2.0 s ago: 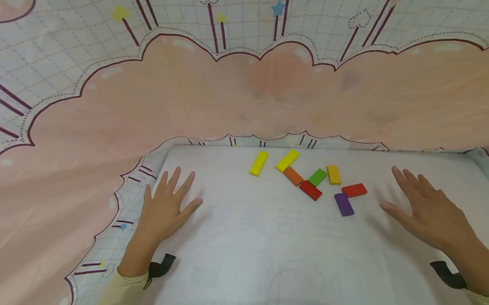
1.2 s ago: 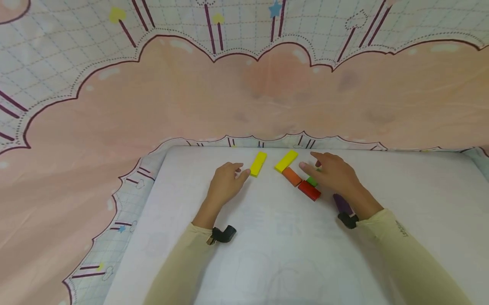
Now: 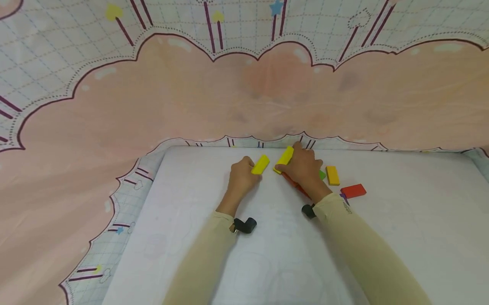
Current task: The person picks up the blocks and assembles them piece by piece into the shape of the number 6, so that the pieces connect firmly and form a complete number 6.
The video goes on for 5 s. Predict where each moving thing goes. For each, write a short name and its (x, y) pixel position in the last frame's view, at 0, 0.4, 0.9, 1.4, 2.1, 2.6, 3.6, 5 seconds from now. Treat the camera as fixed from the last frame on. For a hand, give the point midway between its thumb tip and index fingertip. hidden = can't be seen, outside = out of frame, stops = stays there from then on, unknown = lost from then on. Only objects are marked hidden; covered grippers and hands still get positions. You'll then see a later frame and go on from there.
yellow block: (261, 165) (257, 178) (244, 197) (246, 197) (246, 194) stops
yellow block: (284, 158) (279, 161) (266, 171) (260, 169) (257, 168) (255, 166) stops
left hand: (252, 171) (250, 180) (241, 192) (240, 188) (238, 188) (239, 194) (239, 194) (238, 187)
right hand: (281, 157) (273, 155) (264, 164) (259, 165) (256, 163) (255, 164) (252, 163) (272, 170)

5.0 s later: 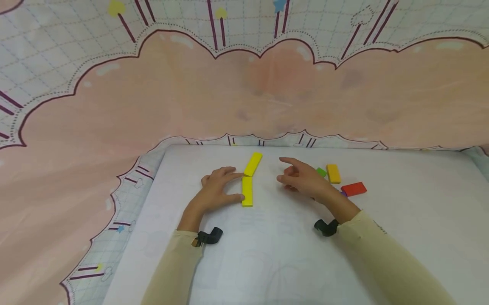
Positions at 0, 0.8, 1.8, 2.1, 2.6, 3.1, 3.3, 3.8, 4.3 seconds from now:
red block: hidden (309, 188) (307, 195) (305, 195) (302, 196) (291, 200) (286, 202) (279, 204) (271, 205)
right hand: (273, 168) (309, 191) (307, 198) (304, 197) (300, 191) (290, 192) (286, 194) (277, 195) (270, 196)

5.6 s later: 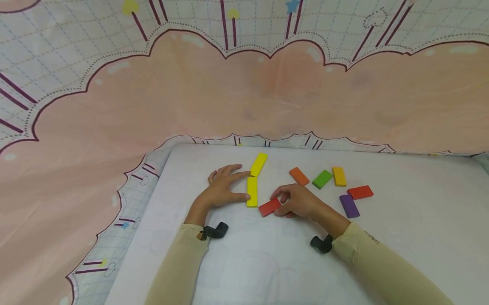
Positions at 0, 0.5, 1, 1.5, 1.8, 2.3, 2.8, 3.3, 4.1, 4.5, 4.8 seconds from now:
right hand: (267, 206) (263, 207) (259, 208) (260, 207) (261, 205) (262, 205) (262, 205) (262, 204) (283, 179) (291, 169) (293, 170)

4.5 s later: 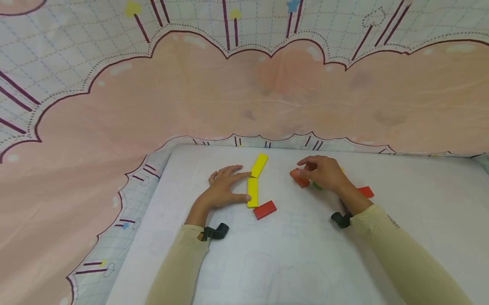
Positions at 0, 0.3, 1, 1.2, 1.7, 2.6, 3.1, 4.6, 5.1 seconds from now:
orange block: (299, 178) (299, 178) (297, 177) (297, 179) (301, 180) (298, 203) (296, 209) (289, 209) (290, 210)
right hand: (292, 169) (293, 170) (289, 175) (290, 175) (292, 175) (288, 198) (286, 205) (279, 206) (280, 207)

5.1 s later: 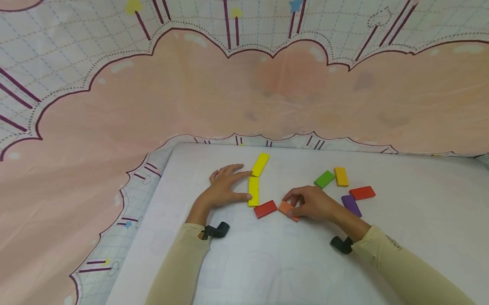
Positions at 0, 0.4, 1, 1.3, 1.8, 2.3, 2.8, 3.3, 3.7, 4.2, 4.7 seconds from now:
right hand: (280, 208) (281, 208) (280, 209) (281, 208) (282, 208) (281, 209) (282, 206) (281, 207) (282, 207) (282, 204) (300, 188)

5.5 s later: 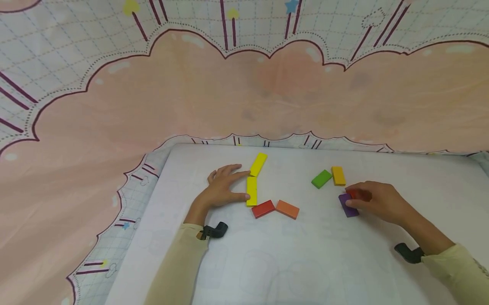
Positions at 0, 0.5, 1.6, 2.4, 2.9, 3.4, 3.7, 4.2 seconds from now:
purple block: (348, 205) (349, 205) (351, 208) (341, 213) (328, 223) (318, 228) (314, 229) (308, 227)
right hand: (339, 198) (340, 202) (343, 204) (330, 206) (319, 214) (312, 220) (308, 221) (300, 221)

